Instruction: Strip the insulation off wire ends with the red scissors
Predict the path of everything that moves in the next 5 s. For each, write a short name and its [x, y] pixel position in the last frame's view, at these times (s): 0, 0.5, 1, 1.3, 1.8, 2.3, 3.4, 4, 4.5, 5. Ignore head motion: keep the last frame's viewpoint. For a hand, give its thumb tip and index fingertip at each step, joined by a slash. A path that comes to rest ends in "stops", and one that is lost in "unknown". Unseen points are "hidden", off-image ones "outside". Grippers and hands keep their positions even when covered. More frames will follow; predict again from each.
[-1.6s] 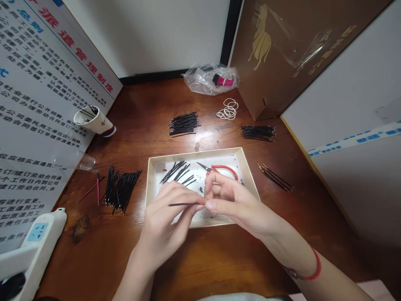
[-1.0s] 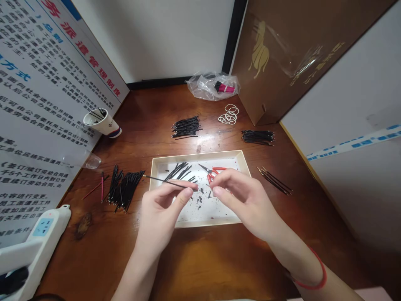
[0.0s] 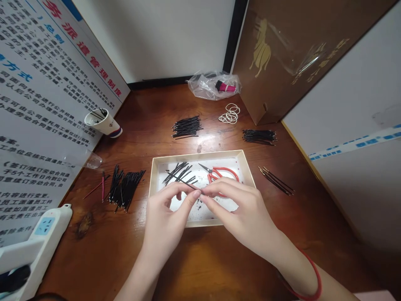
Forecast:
red-handled scissors: [218, 175] [218, 175] [218, 175] [218, 175] [216, 177] [229, 205] [211, 211] [208, 215] [204, 212] [205, 214]
short black wire: [184, 181] [197, 190] [193, 187] [191, 191] [173, 174] [153, 174] [154, 180] [157, 195] [154, 188] [154, 191]
left hand: [197, 190]/[198, 196] [200, 196]/[206, 202] [198, 191]/[205, 198] [198, 192]/[204, 199] [191, 181]/[190, 189] [176, 173]/[176, 174] [177, 176]/[177, 175] [177, 183]/[177, 175] [177, 180]/[177, 175] [177, 179]/[178, 178]
right hand: [204, 194]/[202, 199] [209, 197]/[207, 206] [211, 194]/[210, 206] [212, 199]/[208, 205] [219, 179]/[217, 179] [211, 199]/[217, 192] [188, 209]/[203, 219] [187, 219]/[203, 218] stops

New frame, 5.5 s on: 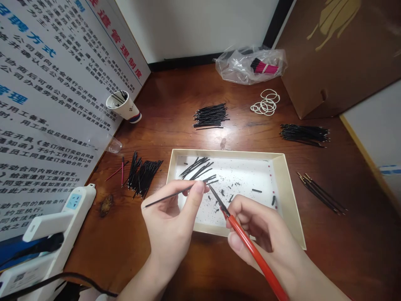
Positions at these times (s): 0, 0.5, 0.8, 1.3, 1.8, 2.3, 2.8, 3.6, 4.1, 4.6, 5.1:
red-handled scissors: [246, 240] [247, 240] [247, 239] [245, 231] [244, 231] [250, 182] [254, 177] stops
short black wire: [175, 195] [177, 196] [179, 198] [190, 209] [190, 208] [177, 188] [194, 201] [204, 211] [206, 213] [210, 214] [213, 223]
left hand: [201, 182]/[206, 188] [204, 183]/[210, 190] [204, 183]/[209, 190] [202, 186]/[211, 187] [202, 186]/[212, 188] [201, 180]/[205, 189] [220, 198]/[222, 213] [226, 203]/[230, 210] [226, 203]/[230, 210] [229, 200]/[241, 202] [229, 201]/[246, 203]
right hand: [215, 233]/[237, 237] [212, 229]/[236, 233] [212, 232]/[235, 234] [214, 228]/[236, 229] [215, 224]/[234, 228] [250, 191]/[246, 184] [232, 203]/[227, 210] [234, 195]/[234, 204] [241, 199]/[235, 209] [249, 194]/[237, 202] [255, 184]/[249, 190]

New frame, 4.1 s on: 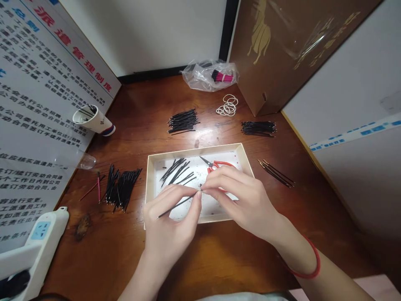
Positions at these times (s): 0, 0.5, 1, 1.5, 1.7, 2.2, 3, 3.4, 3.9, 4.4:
short black wire: [180, 204] [182, 205] [184, 210] [164, 196] [164, 195] [181, 203] [177, 194] [192, 174] [203, 175] [203, 172]
left hand: [198, 193]/[200, 197] [199, 190]/[207, 188] [198, 190]/[207, 187] [189, 183]/[195, 188] [190, 183]/[195, 192] [209, 211]/[206, 220] [198, 196]/[197, 211] [201, 189]/[202, 203] [203, 195]/[199, 211] [203, 192]/[200, 209]
right hand: [206, 186]/[203, 195] [212, 181]/[203, 189] [216, 172]/[210, 177] [206, 185]/[205, 188] [201, 188]/[195, 185] [202, 210]/[207, 218] [202, 195]/[204, 209] [202, 189]/[201, 200] [207, 191]/[208, 204] [206, 188]/[210, 196]

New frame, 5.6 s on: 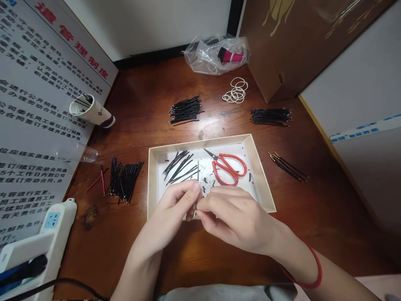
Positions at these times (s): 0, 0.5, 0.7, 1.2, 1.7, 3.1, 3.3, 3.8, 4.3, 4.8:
short black wire: [197, 186] [197, 188] [197, 189] [198, 189] [207, 172] [204, 164] [206, 168] [201, 178] [221, 175] [249, 176]
left hand: [201, 179]/[193, 207] [204, 186]/[194, 216] [203, 187]/[195, 216] [206, 187]/[197, 216] [207, 188]/[203, 215] [210, 185]/[213, 210] [209, 189]/[208, 213] [212, 200]/[205, 226] [211, 194]/[205, 218] [180, 179]/[177, 211]
right hand: [200, 206]/[202, 222] [199, 212]/[205, 231] [199, 209]/[206, 229] [200, 211]/[207, 231] [207, 190]/[209, 206] [216, 187]/[214, 197] [211, 190]/[205, 193] [211, 197]/[208, 207] [214, 194]/[221, 215] [248, 175]/[252, 189]

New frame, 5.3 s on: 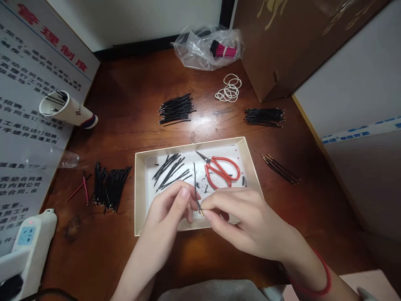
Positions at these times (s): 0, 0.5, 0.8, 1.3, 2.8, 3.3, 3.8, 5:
short black wire: [195, 189] [186, 200] [188, 201] [202, 191] [197, 187] [188, 183] [180, 189] [185, 181]
left hand: [191, 184]/[196, 205] [197, 194]/[184, 213] [197, 196]/[186, 216] [197, 208]/[196, 210] [192, 202]/[196, 210] [198, 206]/[203, 216] [198, 209]/[199, 221] [206, 200]/[194, 215]
right hand: [207, 207]/[209, 224] [196, 221]/[195, 237] [195, 222]/[196, 234] [205, 211]/[208, 232] [203, 206]/[204, 209] [199, 218]/[197, 219] [197, 215]/[195, 221] [206, 197]/[203, 212]

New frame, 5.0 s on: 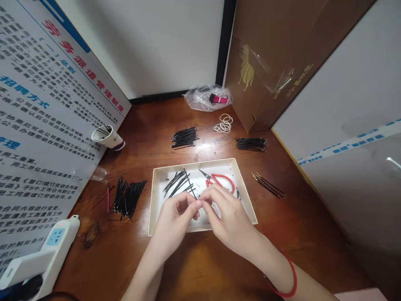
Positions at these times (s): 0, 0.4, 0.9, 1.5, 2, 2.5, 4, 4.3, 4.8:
short black wire: [191, 186] [200, 180] [201, 179] [202, 188] [214, 189] [214, 187] [209, 211] [209, 216] [209, 219]
left hand: [206, 199]/[197, 213] [206, 197]/[199, 212] [206, 196]/[201, 211] [207, 205]/[197, 220] [212, 207]/[204, 226] [212, 204]/[207, 223] [210, 208]/[207, 216] [207, 212]/[212, 221] [205, 212]/[213, 223]
right hand: [206, 198]/[204, 210] [206, 195]/[204, 206] [208, 191]/[207, 202] [199, 205]/[206, 213] [211, 212]/[214, 221] [212, 206]/[219, 215] [209, 207]/[219, 218] [209, 218]/[220, 226] [210, 223]/[220, 224]

